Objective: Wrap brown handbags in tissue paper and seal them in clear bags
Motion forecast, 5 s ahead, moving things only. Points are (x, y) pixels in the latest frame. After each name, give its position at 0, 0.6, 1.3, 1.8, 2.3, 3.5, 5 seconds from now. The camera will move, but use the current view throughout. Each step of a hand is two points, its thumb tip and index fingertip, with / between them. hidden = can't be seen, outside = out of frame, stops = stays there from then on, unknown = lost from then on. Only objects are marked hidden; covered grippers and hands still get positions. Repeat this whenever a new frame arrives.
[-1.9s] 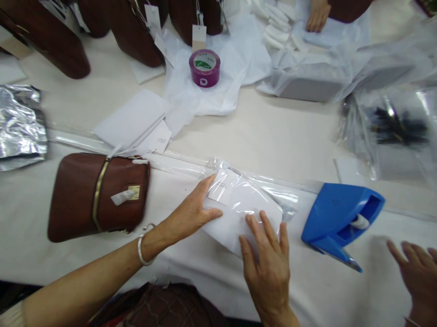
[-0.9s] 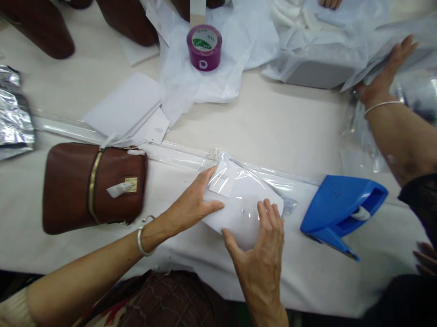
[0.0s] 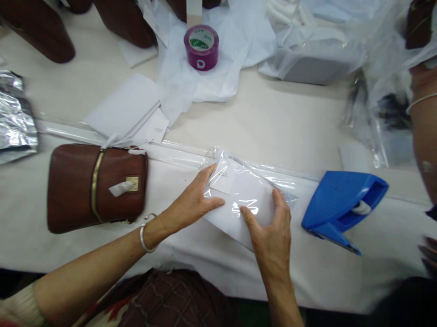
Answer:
clear bag with tissue-wrapped handbag: (246, 200) (245, 199) (240, 203) stops
left hand: (221, 200)/(218, 164) (221, 199)/(218, 165) (218, 235)/(239, 224) (226, 307)/(243, 283) (194, 316)/(200, 296) outside outside
right hand: (246, 205)/(276, 189) (243, 204)/(273, 186) (283, 232)/(288, 224) (243, 298)/(239, 281) outside/(194, 282) outside unknown

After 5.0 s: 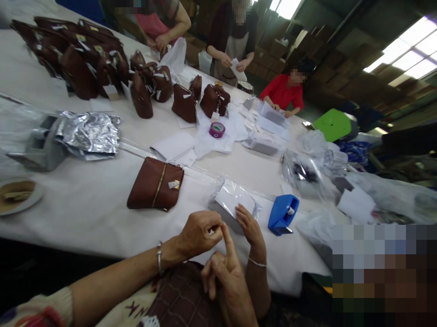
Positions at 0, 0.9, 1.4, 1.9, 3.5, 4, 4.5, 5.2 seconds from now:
left hand: (217, 226)/(216, 233) (223, 221)/(214, 224) (217, 226)/(212, 224) (213, 217)/(217, 209) (200, 195)/(200, 199) (185, 210)/(180, 216) (230, 178)/(223, 183) (217, 190)/(212, 192)
right hand: (216, 254)/(226, 229) (214, 248)/(217, 228) (216, 233)/(215, 226) (230, 223)/(224, 214) (235, 275)/(222, 262) (258, 210)/(263, 206) (257, 198)/(256, 199) (268, 219)/(271, 213)

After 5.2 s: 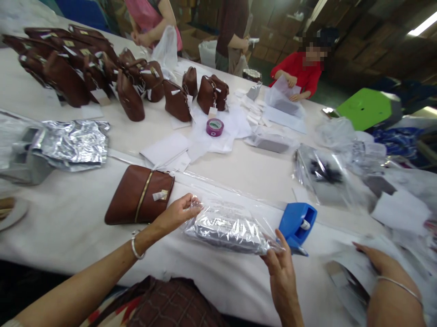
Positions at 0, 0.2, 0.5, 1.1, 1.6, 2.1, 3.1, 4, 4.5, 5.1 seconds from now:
clear bag with tissue-wrapped handbag: (229, 229) (230, 228) (230, 222) (213, 204) (212, 201) (208, 198) (207, 209) (208, 215) (210, 218) (212, 221)
left hand: (202, 207)/(199, 208) (203, 200)/(199, 197) (209, 195)/(205, 180) (203, 190)/(202, 178) (192, 200)/(192, 179) (191, 200)/(194, 180) (212, 216)/(221, 200) (210, 215)/(219, 197) stops
right hand: (270, 245)/(277, 232) (268, 233)/(279, 222) (235, 197)/(231, 190) (209, 197)/(208, 200) (186, 206)/(191, 207) (180, 214)/(185, 216) (212, 227)/(211, 232) unknown

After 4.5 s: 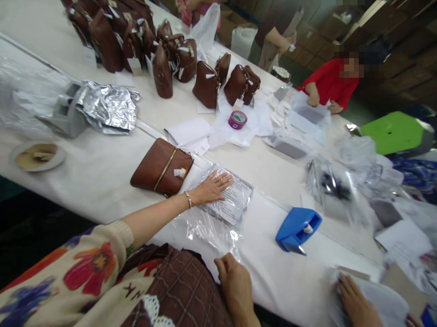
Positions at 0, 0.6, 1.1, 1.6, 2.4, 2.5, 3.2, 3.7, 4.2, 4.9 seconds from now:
clear bag with tissue-wrapped handbag: (222, 202) (223, 205) (221, 205) (220, 199) (228, 233) (228, 232) (228, 239) (219, 229) (215, 241) (195, 248)
left hand: (223, 197)/(233, 183) (224, 197)/(234, 183) (213, 186)/(210, 188) (200, 207)/(196, 213) (231, 204)/(243, 196) (235, 197)/(238, 196) (214, 209)/(219, 215) (188, 222)/(197, 228) (198, 231)/(203, 230) (203, 223)/(208, 231)
right hand: (221, 257)/(220, 268) (212, 275)/(210, 282) (222, 277)/(234, 258) (228, 229)/(228, 236) (251, 208)/(261, 218) (256, 203)/(261, 218) (244, 218)/(250, 201) (277, 196)/(287, 182) (216, 225)/(214, 227) unknown

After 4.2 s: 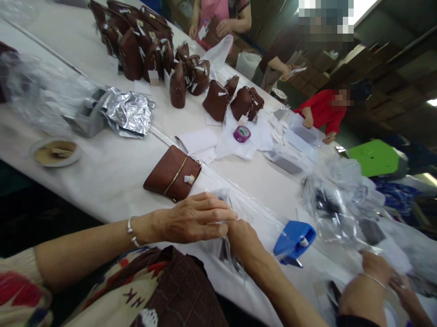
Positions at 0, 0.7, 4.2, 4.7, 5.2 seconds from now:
clear bag with tissue-wrapped handbag: (229, 245) (216, 249) (230, 239) (222, 235) (211, 229)
left hand: (224, 232)/(227, 232) (226, 226)/(229, 234) (273, 215)/(278, 213) unknown

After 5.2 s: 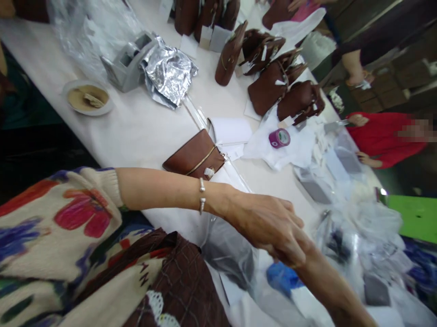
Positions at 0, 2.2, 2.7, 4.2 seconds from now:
clear bag with tissue-wrapped handbag: (231, 254) hidden (250, 307) (208, 261)
white paper sheet: hidden outside (275, 282) (257, 282)
right hand: (289, 244)/(284, 233) outside outside/(270, 310) (279, 280)/(278, 268)

